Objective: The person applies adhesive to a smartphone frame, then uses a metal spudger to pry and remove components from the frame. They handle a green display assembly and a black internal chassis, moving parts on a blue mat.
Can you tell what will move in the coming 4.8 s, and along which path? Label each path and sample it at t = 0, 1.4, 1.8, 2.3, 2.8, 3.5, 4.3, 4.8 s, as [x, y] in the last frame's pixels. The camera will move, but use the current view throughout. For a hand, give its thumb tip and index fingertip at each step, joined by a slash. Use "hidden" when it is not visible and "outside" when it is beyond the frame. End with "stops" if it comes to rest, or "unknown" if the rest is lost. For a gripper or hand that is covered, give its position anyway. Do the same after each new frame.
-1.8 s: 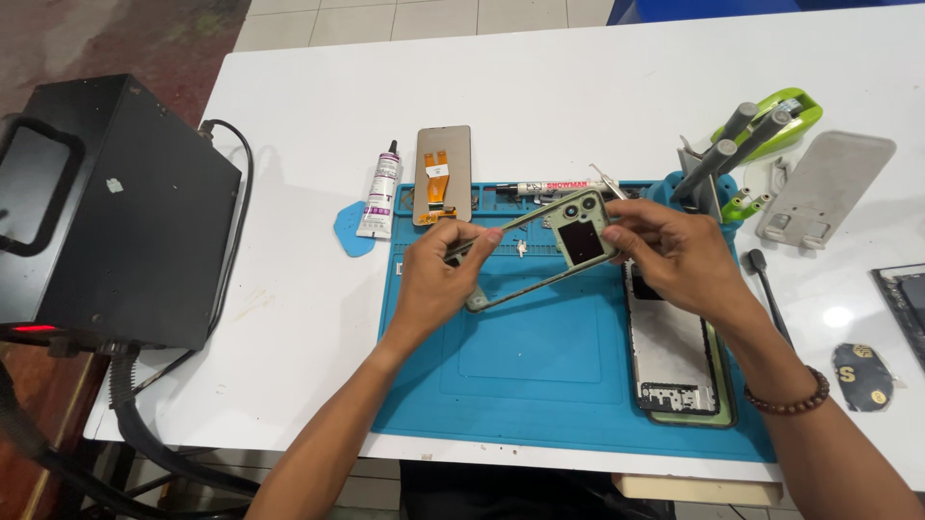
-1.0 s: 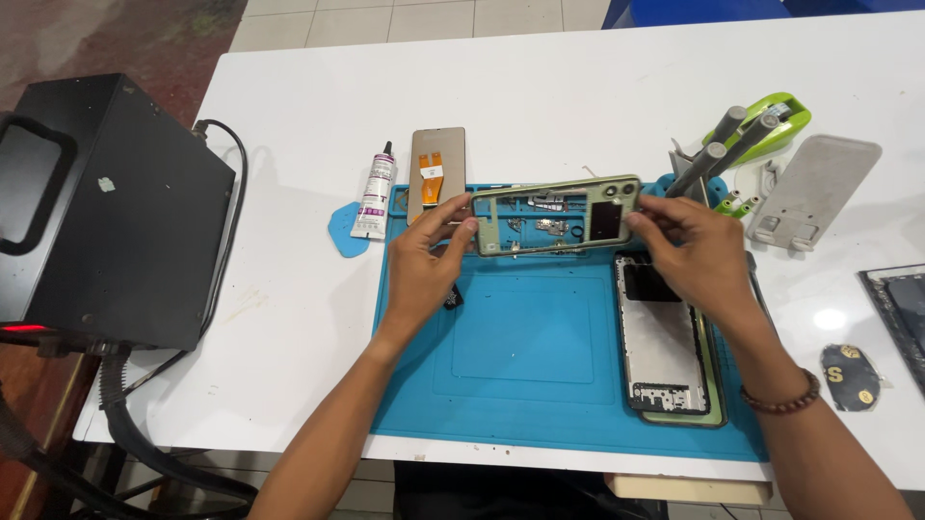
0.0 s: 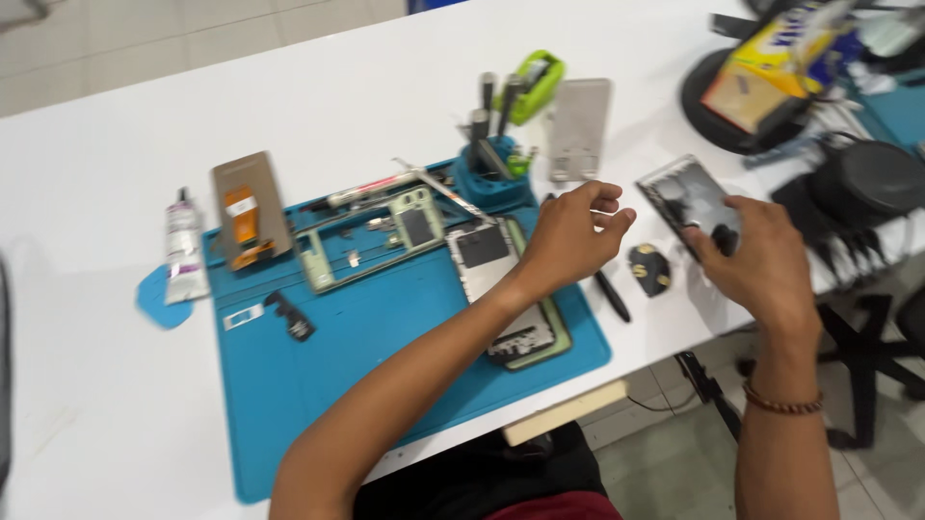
green-backed display assembly with orange flex cable: [699, 209] [323, 282] [261, 265] [303, 274] [330, 289] [326, 291] [334, 262] [333, 257]
left hand: [631, 216]/[616, 196] [367, 247]/[381, 238] [307, 264]/[292, 238] [310, 301]/[303, 257] [343, 306]/[338, 277] [340, 294]/[344, 281] [350, 270]/[353, 250] [349, 277]/[350, 259]
right hand: [688, 232]/[730, 199] [409, 285]/[444, 201] [401, 192]/[390, 240] [394, 229]/[387, 236] [395, 269]/[386, 267] [405, 278]/[398, 251] [413, 258]/[405, 232] [411, 259]/[403, 225]

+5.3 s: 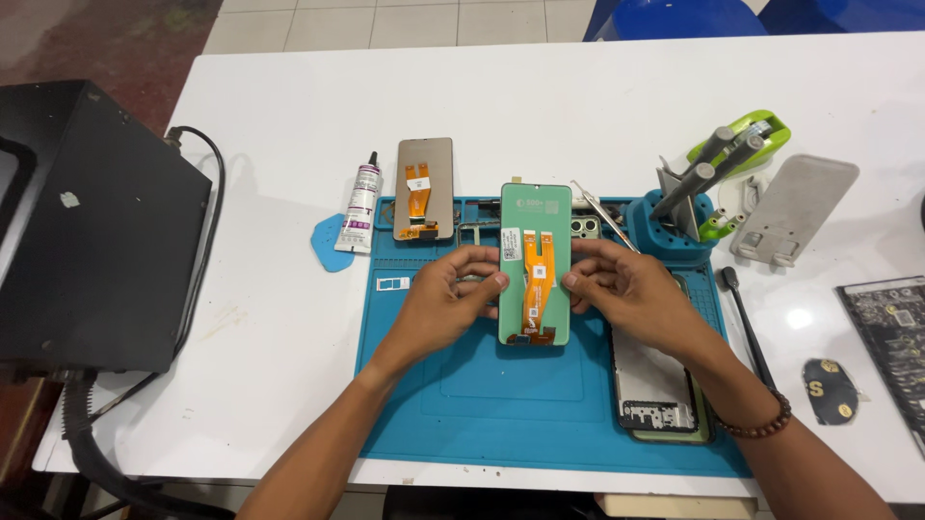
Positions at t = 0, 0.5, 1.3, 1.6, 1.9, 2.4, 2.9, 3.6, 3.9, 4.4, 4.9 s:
green-backed display assembly with orange flex cable: [535, 263] [531, 260] [531, 262] [534, 258] [532, 227] [532, 221] [530, 220] [520, 235] [514, 243] [486, 251] [377, 308]
left hand: [503, 278]/[506, 258] [501, 276]/[504, 256] [506, 297]/[504, 253] [506, 289]/[505, 247] [502, 280]/[499, 238] [499, 276]/[498, 235] [499, 271]/[494, 247] [503, 270]/[508, 229] [497, 266]/[504, 232] [468, 260]/[478, 236] [363, 318]/[364, 285]
right hand: [566, 281]/[559, 250] [569, 279]/[563, 237] [561, 285]/[562, 236] [567, 274]/[566, 234] [575, 265]/[558, 234] [587, 259]/[578, 240] [573, 287]/[556, 269] [566, 293]/[545, 275] [595, 256]/[569, 263] [591, 264]/[580, 264] [566, 272]/[562, 257]

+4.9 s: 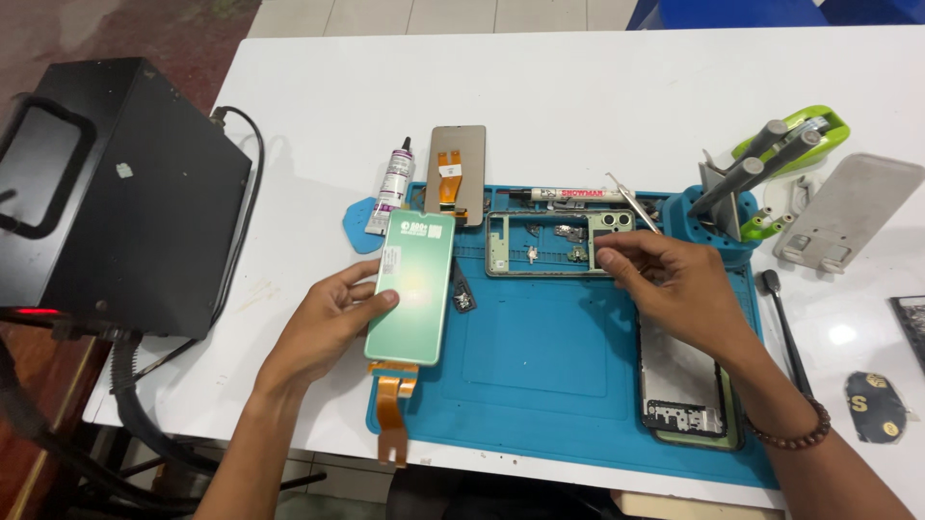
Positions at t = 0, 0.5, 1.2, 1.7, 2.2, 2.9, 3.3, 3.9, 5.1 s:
green-backed display assembly with orange flex cable: [410, 287] [402, 306] [405, 304] [407, 307] [413, 307] stops
black phone chassis with silver plate: [681, 361] [681, 361] [681, 361] [681, 361] [681, 361] [681, 361] [683, 356] [656, 397] [552, 323]
small black speaker module: [461, 287] [461, 287] [458, 289] [487, 267] [543, 240] [538, 241] [538, 241] [538, 241] hidden
left hand: [397, 296]/[399, 264] [388, 317]/[392, 287] [393, 318]/[385, 285] [395, 321]/[384, 295] [402, 321]/[382, 287] [623, 297]/[614, 316] [643, 310]/[637, 330] [614, 356]/[617, 368] [502, 304]/[523, 297]
right hand: [604, 262]/[600, 246] [463, 328]/[473, 259] [458, 313]/[474, 259] [499, 296]/[514, 239] [555, 254]/[561, 223] [733, 295]/[742, 304] [733, 319]/[732, 303] [722, 362]/[714, 341] [612, 302]/[607, 275]

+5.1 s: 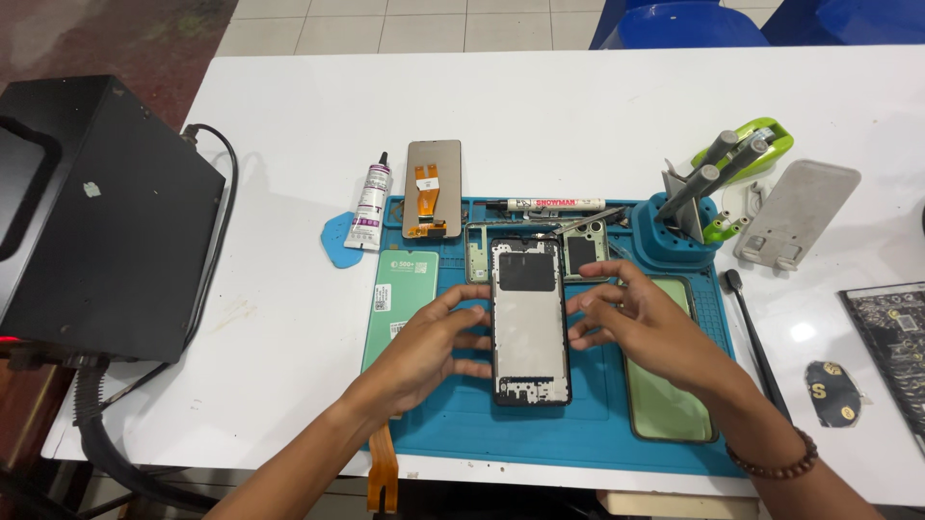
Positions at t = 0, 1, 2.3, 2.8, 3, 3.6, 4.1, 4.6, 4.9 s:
black phone chassis with silver plate: [529, 322] [517, 259] [541, 237] [539, 243] stops
left hand: [480, 308]/[500, 300] [475, 258]/[490, 245] [499, 244]/[518, 219] [497, 262]/[512, 216] [498, 269]/[510, 217] [497, 266]/[510, 220] stops
right hand: [584, 301]/[578, 276] [583, 233]/[558, 221] [596, 254]/[578, 219] [595, 255]/[575, 224] [596, 255]/[573, 225] [596, 259]/[573, 226] [600, 258]/[576, 229] [606, 254]/[580, 228] [616, 249]/[578, 225]

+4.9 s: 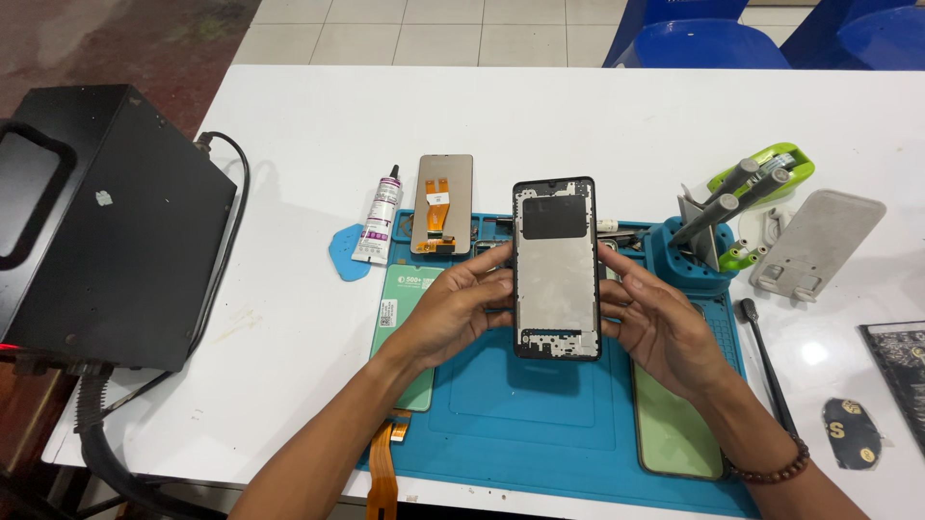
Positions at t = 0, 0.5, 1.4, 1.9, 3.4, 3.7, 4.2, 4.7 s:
left hand: [510, 281]/[528, 242] [509, 284]/[528, 243] [512, 288]/[531, 250] [511, 292]/[531, 252] [520, 296]/[544, 251] [520, 298]/[544, 252] [513, 294]/[537, 252] [499, 284]/[527, 246]
right hand: [634, 276]/[594, 248] [632, 284]/[594, 250] [633, 292]/[598, 256] [635, 294]/[596, 257] [538, 311]/[609, 225] [541, 306]/[608, 227] [593, 272]/[639, 217] [643, 248]/[639, 238]

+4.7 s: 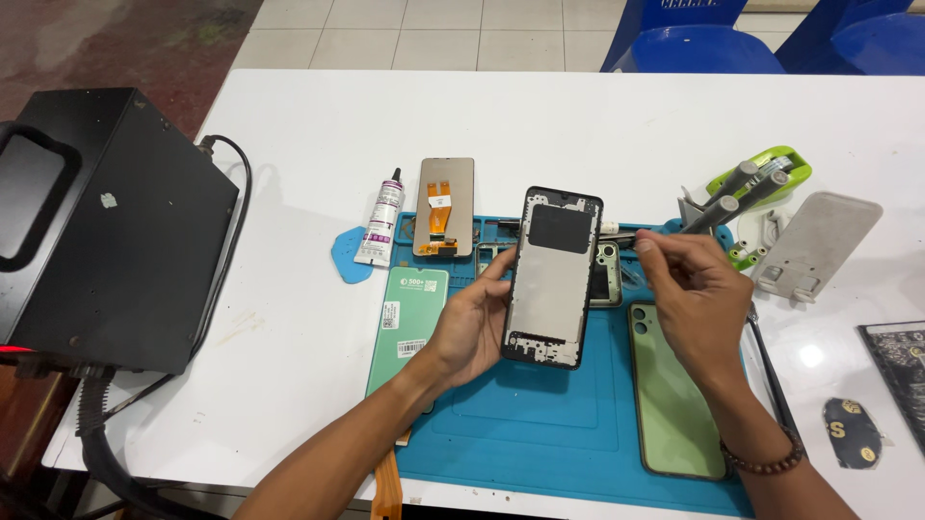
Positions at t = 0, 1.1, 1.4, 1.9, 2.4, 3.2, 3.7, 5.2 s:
black phone chassis with silver plate: [552, 277] [554, 276] [557, 276] [570, 288] [574, 292] [595, 328] [593, 326] [741, 313]
left hand: [504, 282]/[531, 245] [505, 276]/[536, 242] [508, 277]/[540, 241] [517, 296]/[547, 254] [520, 300]/[549, 261] [537, 320]/[573, 292] [535, 317]/[574, 290] [663, 395]/[660, 387]
right hand: [647, 246]/[644, 236] [626, 283]/[596, 246] [628, 283]/[599, 245] [629, 283]/[644, 212] [609, 298]/[593, 270] [625, 278]/[626, 259] [623, 277]/[625, 262] [879, 260]/[745, 247]

